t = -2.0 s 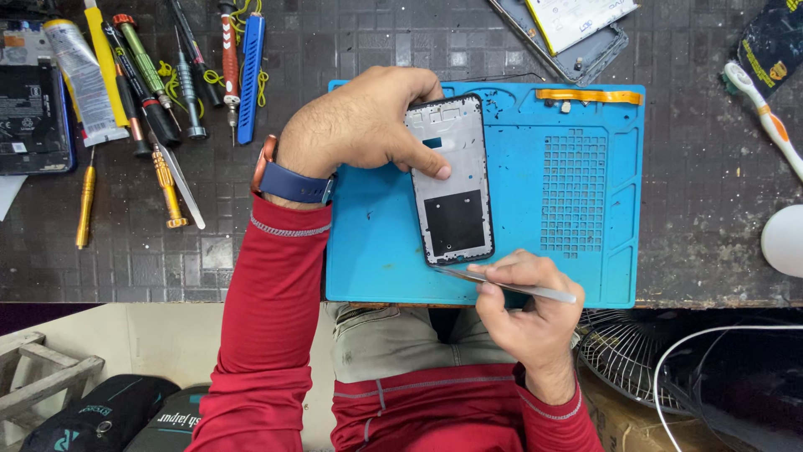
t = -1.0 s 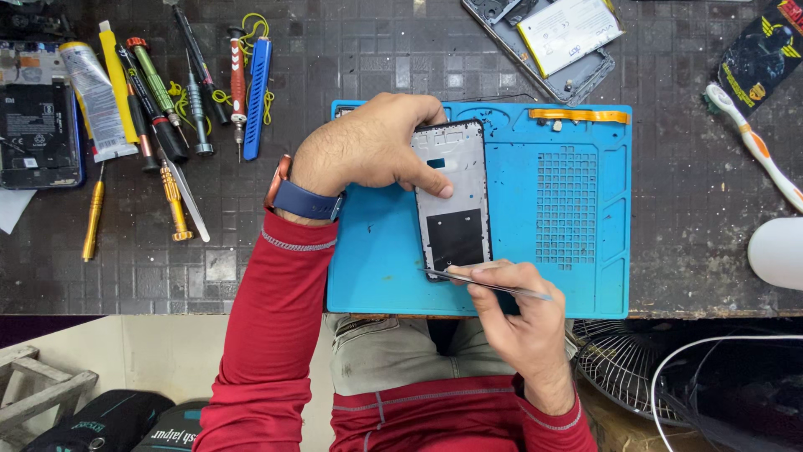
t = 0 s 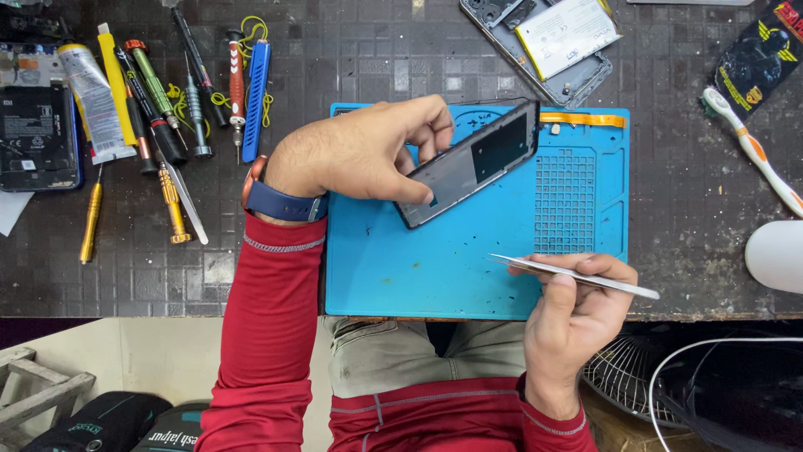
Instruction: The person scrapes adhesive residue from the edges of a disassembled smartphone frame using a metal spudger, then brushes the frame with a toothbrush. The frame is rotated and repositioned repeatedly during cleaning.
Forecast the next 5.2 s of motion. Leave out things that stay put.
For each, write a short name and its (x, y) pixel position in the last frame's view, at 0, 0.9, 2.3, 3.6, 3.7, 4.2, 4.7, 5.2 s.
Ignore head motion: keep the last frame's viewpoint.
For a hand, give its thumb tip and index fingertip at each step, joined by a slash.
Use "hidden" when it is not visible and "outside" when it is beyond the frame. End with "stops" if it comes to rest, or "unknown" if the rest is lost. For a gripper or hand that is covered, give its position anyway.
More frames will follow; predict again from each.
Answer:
smartphone frame: (469, 163) (451, 223) (452, 222) (461, 224) (462, 228) (460, 224) (463, 224) (501, 193)
metal tweezers: (575, 275) (609, 257) (591, 264) (592, 272) (589, 276) (570, 265) (559, 264) (643, 242)
left hand: (427, 201)/(444, 142) (430, 240)/(432, 216) (433, 239)/(436, 217) (445, 242)/(446, 216) (443, 243)/(440, 214) (438, 239)/(440, 213) (444, 236)/(434, 208) (456, 177)/(475, 143)
right hand: (564, 268)/(584, 265) (584, 250)/(611, 250) (566, 256)/(591, 249) (565, 263)/(587, 258) (563, 264)/(584, 261) (543, 260)/(552, 252) (532, 264)/(540, 253) (653, 233)/(632, 232)

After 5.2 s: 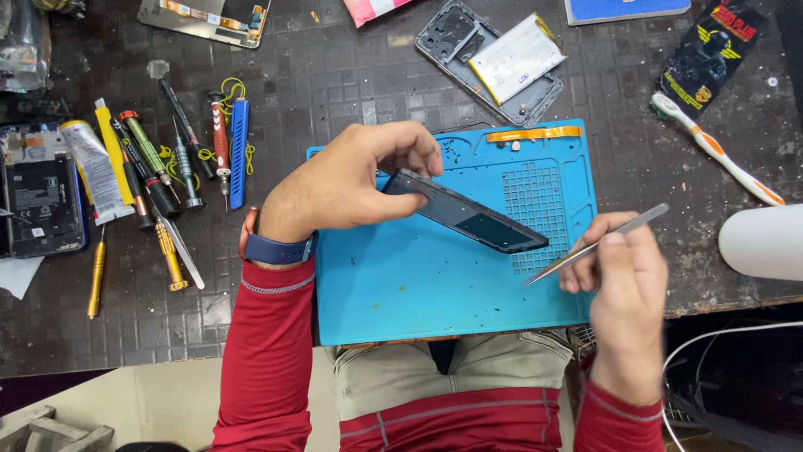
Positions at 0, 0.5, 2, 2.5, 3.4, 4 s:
smartphone frame: (462, 213) (430, 174) (464, 198) stops
metal tweezers: (596, 245) (625, 106) stops
white and orange toothbrush: (715, 148) (715, 155) (504, 309) (519, 329) (504, 302) (505, 304)
left hand: (419, 204)/(432, 172) (428, 125)/(428, 97) (416, 133)/(482, 128) (415, 136)/(482, 128) (412, 135)/(476, 127) (413, 135)/(475, 127)
right hand: (610, 235)/(592, 236) (695, 114)/(707, 110) (474, 299)/(463, 253) (481, 316)/(472, 271) (469, 296)/(458, 246) (472, 296)/(463, 248)

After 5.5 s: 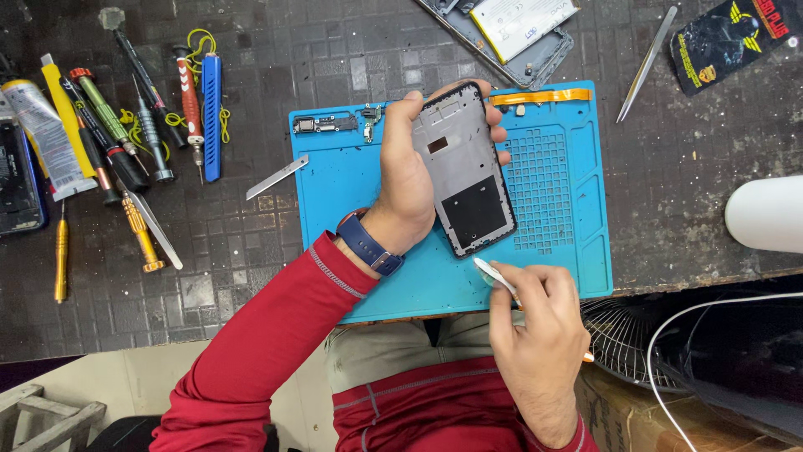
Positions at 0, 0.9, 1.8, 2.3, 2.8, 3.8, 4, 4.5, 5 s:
white and orange toothbrush: (533, 309) (520, 311) (516, 300) (514, 300) (502, 269) (515, 291) (504, 277) stops
left hand: (413, 91)/(485, 88) (418, 97)/(493, 89) (420, 97)/(492, 87) (420, 96)/(492, 87) (421, 95)/(492, 86) (428, 104)/(492, 91) (426, 102)/(489, 93) (425, 102)/(483, 96) (430, 109)/(498, 105)
right hand: (503, 287)/(500, 263) (489, 294)/(473, 244) (482, 282)/(469, 229) (478, 276)/(465, 225) (465, 247)/(455, 196) (491, 276)/(479, 241) (480, 261)/(467, 228) stops

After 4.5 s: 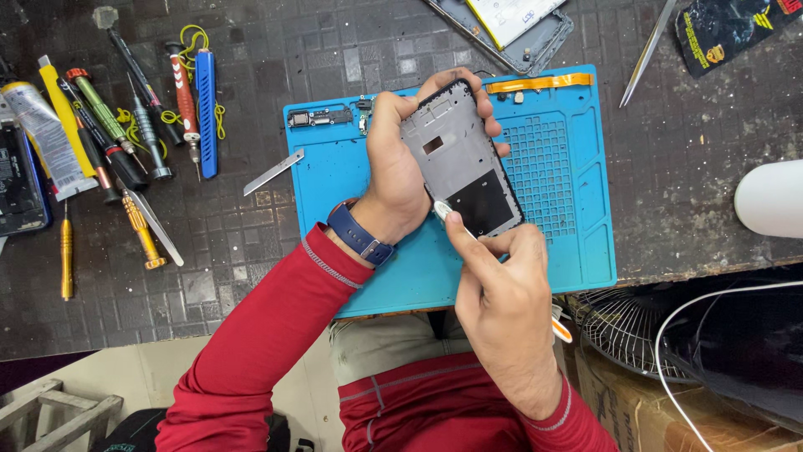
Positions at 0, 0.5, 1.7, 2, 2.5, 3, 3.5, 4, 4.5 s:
smartphone frame: (459, 159) (465, 165) (460, 170) (463, 176) (464, 173) (465, 180) (463, 185) (469, 194) (495, 240)
white and orange toothbrush: (502, 271) (502, 275) (482, 259) (498, 278) (492, 265) (514, 298) (545, 339) (524, 309) (596, 286)
left hand: (411, 92)/(473, 83) (414, 99)/(486, 92) (415, 139)/(485, 136) (410, 129)/(482, 129) (415, 137)/(486, 131) (415, 136)/(490, 131) (413, 137)/(477, 130) (424, 139)/(488, 138) (441, 175)/(534, 191)
right hand: (473, 261)/(450, 215) (471, 260)/(454, 217) (455, 243)/(437, 199) (464, 257)/(453, 224) (460, 245)/(450, 213) (487, 281)/(475, 245) (508, 320)/(492, 284) (493, 291)/(481, 260) (566, 259)/(569, 251)

